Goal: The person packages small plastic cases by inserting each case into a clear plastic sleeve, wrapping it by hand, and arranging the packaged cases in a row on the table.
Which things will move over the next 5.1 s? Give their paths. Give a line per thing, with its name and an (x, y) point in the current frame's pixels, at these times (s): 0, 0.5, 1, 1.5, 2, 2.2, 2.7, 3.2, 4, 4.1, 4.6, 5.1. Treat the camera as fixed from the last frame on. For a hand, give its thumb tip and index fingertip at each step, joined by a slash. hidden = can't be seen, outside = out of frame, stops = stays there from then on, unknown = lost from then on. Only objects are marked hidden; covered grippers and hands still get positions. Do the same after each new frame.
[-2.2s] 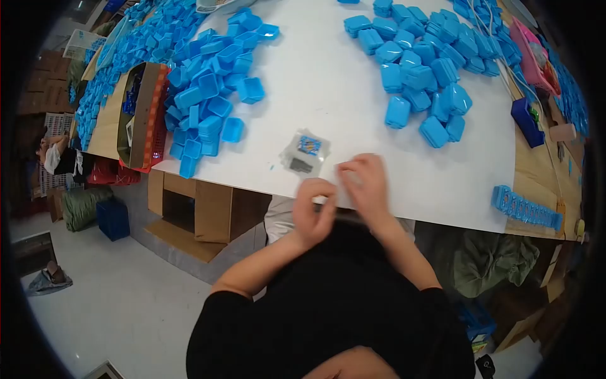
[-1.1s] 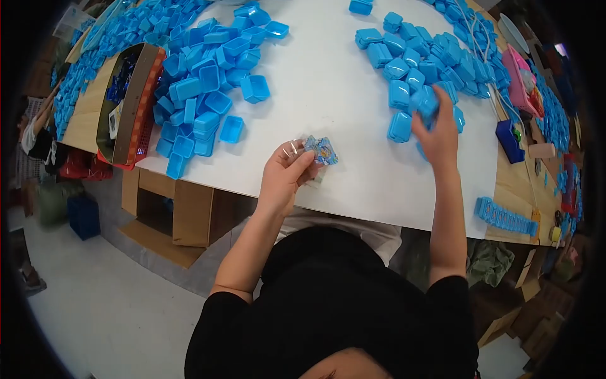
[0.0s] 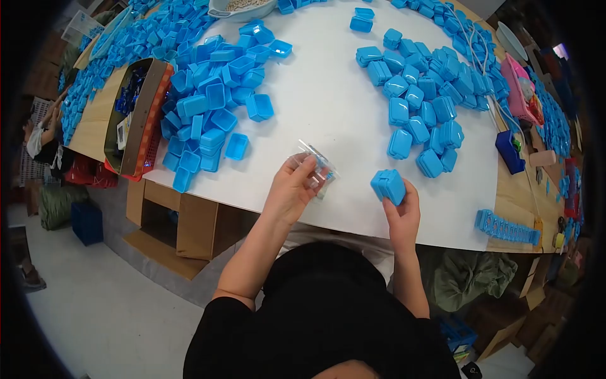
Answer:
blue plastic case: (388, 187) (361, 195) (369, 194) (378, 192) (385, 193) (382, 192) (395, 191) (406, 197) (500, 215) (521, 230) (537, 236) (535, 234)
clear printed plastic sleeve: (315, 163) (348, 166) (354, 160) (366, 173) (379, 180) (377, 180) (397, 190) (409, 196) (501, 215) (521, 230) (537, 236) (535, 234)
left hand: (308, 161)/(308, 159) (348, 186)/(343, 158) (358, 191)/(349, 160) (367, 202)/(359, 162) (376, 207)/(357, 154) (374, 202)/(354, 152) (383, 210)/(367, 167) (384, 207)/(375, 171) (405, 219)/(400, 185) (400, 222)/(406, 191) (397, 225)/(409, 199) (353, 218)/(357, 207)
right hand: (381, 203)/(397, 179) (357, 211)/(375, 187) (363, 208)/(384, 194) (368, 207)/(391, 190) (367, 214)/(388, 189) (374, 213)/(394, 189) (385, 217)/(400, 201) (388, 214)/(404, 196) (460, 221)/(482, 209) (507, 236)/(518, 236) (530, 241)/(536, 240) (363, 195)/(366, 188)

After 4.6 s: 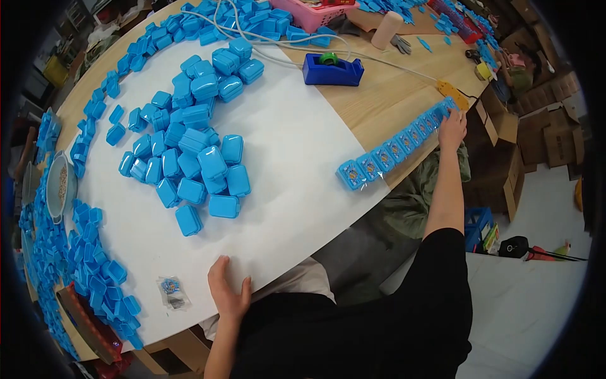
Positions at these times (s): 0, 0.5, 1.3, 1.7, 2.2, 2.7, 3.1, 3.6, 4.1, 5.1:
blue plastic case: (188, 220) (188, 220) (185, 225) (188, 300) (187, 294) (187, 288) (189, 291) (193, 289) (192, 281) (437, 125)
clear printed plastic sleeve: (172, 291) (172, 291) (171, 274) (169, 270) (171, 268) (181, 270) (190, 278) (206, 279) (203, 271) (437, 124)
left hand: (246, 280)/(227, 260) (198, 313)/(188, 308) (155, 297)/(156, 289) (154, 293)/(157, 282) (163, 302)/(157, 285) (179, 310)/(160, 284) (184, 312)/(159, 277) (194, 312)/(165, 276) (176, 293)/(173, 272) (245, 276)/(228, 255)
right hand: (444, 118)/(452, 109) (195, 287)/(190, 283) (192, 242)/(177, 228) (204, 312)/(176, 307) (200, 305)/(175, 309) (200, 308)/(181, 292) (203, 306)/(183, 292) (208, 303)/(183, 283) (213, 294)/(200, 283) (432, 135)/(447, 126)

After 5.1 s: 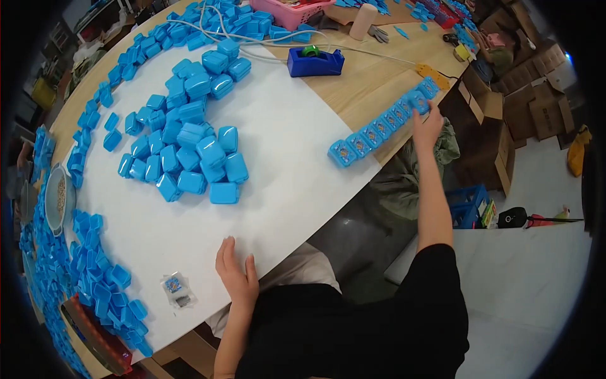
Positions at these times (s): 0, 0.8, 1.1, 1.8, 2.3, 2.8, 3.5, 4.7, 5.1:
blue plastic case: (210, 152) (210, 152) (210, 152) (211, 153) (203, 271) (225, 254) (208, 275) (209, 277) (208, 271)
clear printed plastic sleeve: (176, 289) (176, 289) (175, 289) (165, 278) (172, 279) (166, 276) (172, 272) stops
left hand: (250, 260)/(231, 240) (206, 292)/(196, 283) (160, 331)/(155, 326) (161, 293)/(162, 283) (168, 288)/(170, 282) (160, 288)/(162, 280) (167, 291)/(163, 276) (174, 290)/(164, 274) (184, 292)/(168, 267)
right hand: (415, 111)/(428, 101) (220, 262)/(214, 257) (184, 299)/(178, 296) (190, 187)/(194, 161) (203, 297)/(187, 274) (220, 284)/(207, 256) (211, 291)/(185, 294) (214, 296)/(190, 291) (210, 291)/(189, 292)

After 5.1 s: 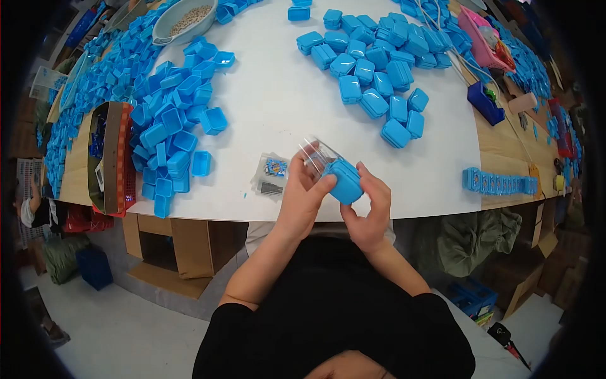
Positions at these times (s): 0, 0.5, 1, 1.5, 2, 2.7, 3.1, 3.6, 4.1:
blue plastic case: (343, 181) (345, 179) (350, 181) (355, 173) (511, 181) hidden hidden hidden hidden
blue plastic case: (396, 134) (396, 134) (396, 134) (396, 134) (396, 134) (396, 134) (396, 134) (391, 157) (344, 186)
clear printed plastic sleeve: (322, 158) (331, 170) (345, 177) (354, 172) (510, 181) hidden hidden hidden hidden
left hand: (334, 180)/(321, 147) (345, 189)/(322, 141) (350, 193)/(335, 142) (354, 183)/(348, 152) (356, 197)/(348, 164) (327, 191)/(322, 171) (299, 179)/(291, 159) (310, 162)/(312, 154) (320, 166)/(317, 153)
right hand: (345, 199)/(358, 183) (346, 200)/(362, 172) (360, 201)/(365, 164) (361, 199)/(372, 164) (502, 187)/(515, 183) (394, 182)/(397, 173) (318, 178)/(316, 163) (387, 168)/(402, 148) (352, 206)/(355, 177)

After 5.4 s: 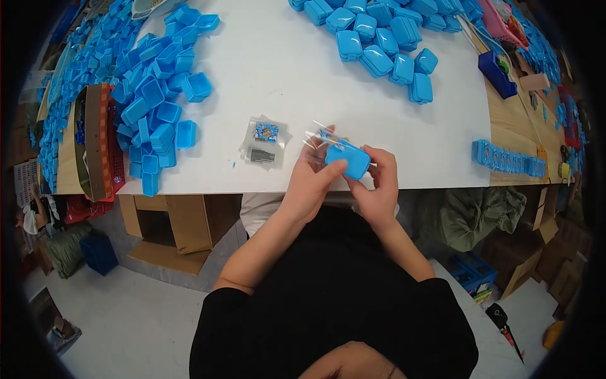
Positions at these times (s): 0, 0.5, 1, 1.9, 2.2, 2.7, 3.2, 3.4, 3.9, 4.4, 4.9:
blue plastic case: (347, 160) (345, 165) (348, 163) (347, 161) (502, 152) (539, 168) hidden hidden hidden hidden hidden
blue plastic case: (348, 45) (348, 45) (348, 45) (348, 45) (348, 45) (348, 45) (348, 45) (348, 45) (348, 45) (348, 45) (363, 101)
clear printed plastic sleeve: (324, 141) (330, 151) (345, 161) (348, 161) (502, 152) (539, 168) hidden hidden hidden hidden hidden
left hand: (343, 165)/(332, 130) (344, 172)/(323, 123) (347, 171)/(336, 131) (355, 170)/(335, 138) (366, 171)/(349, 130) (355, 170)/(355, 144) (218, 168)/(211, 160) (221, 163)/(220, 155) (219, 166)/(221, 160) (250, 157)/(251, 141) (251, 122)/(261, 120)
right hand: (348, 179)/(366, 150) (356, 184)/(366, 146) (359, 187)/(367, 156) (367, 185)/(387, 154) (493, 160)/(509, 157) (524, 167)/(535, 171) (274, 153)/(272, 147) (274, 154)/(270, 148) (273, 155)/(271, 152) (265, 169)/(259, 158) (352, 119)/(369, 88)

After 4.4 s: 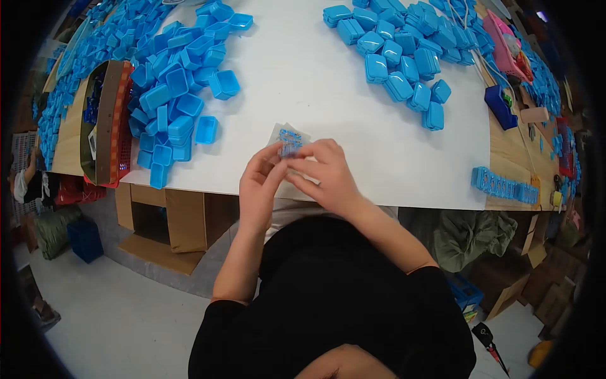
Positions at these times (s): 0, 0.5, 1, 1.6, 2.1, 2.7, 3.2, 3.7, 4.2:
blue plastic case: (376, 68) (384, 122) (351, 163) (358, 166) (358, 169) (349, 167) (355, 165) (365, 166) (356, 157)
clear printed plastic sleeve: (289, 149) (294, 138) (328, 140) (330, 147) (340, 149) (335, 153) (341, 154) (364, 166) (355, 157)
left hand: (280, 161)/(280, 146) (283, 127)/(291, 127) (327, 148)/(327, 131) (347, 163)/(338, 132) (347, 164)/(335, 140) (359, 174)/(331, 127) (360, 177)/(338, 125) (367, 182)/(361, 136) (352, 159)/(346, 134)
right hand: (293, 175)/(289, 164) (374, 138)/(394, 112) (354, 181)/(362, 151) (353, 182)/(370, 166) (355, 182)/(370, 173) (352, 186)/(371, 160) (359, 185)/(377, 154) (371, 192)/(377, 161) (372, 187)/(391, 162)

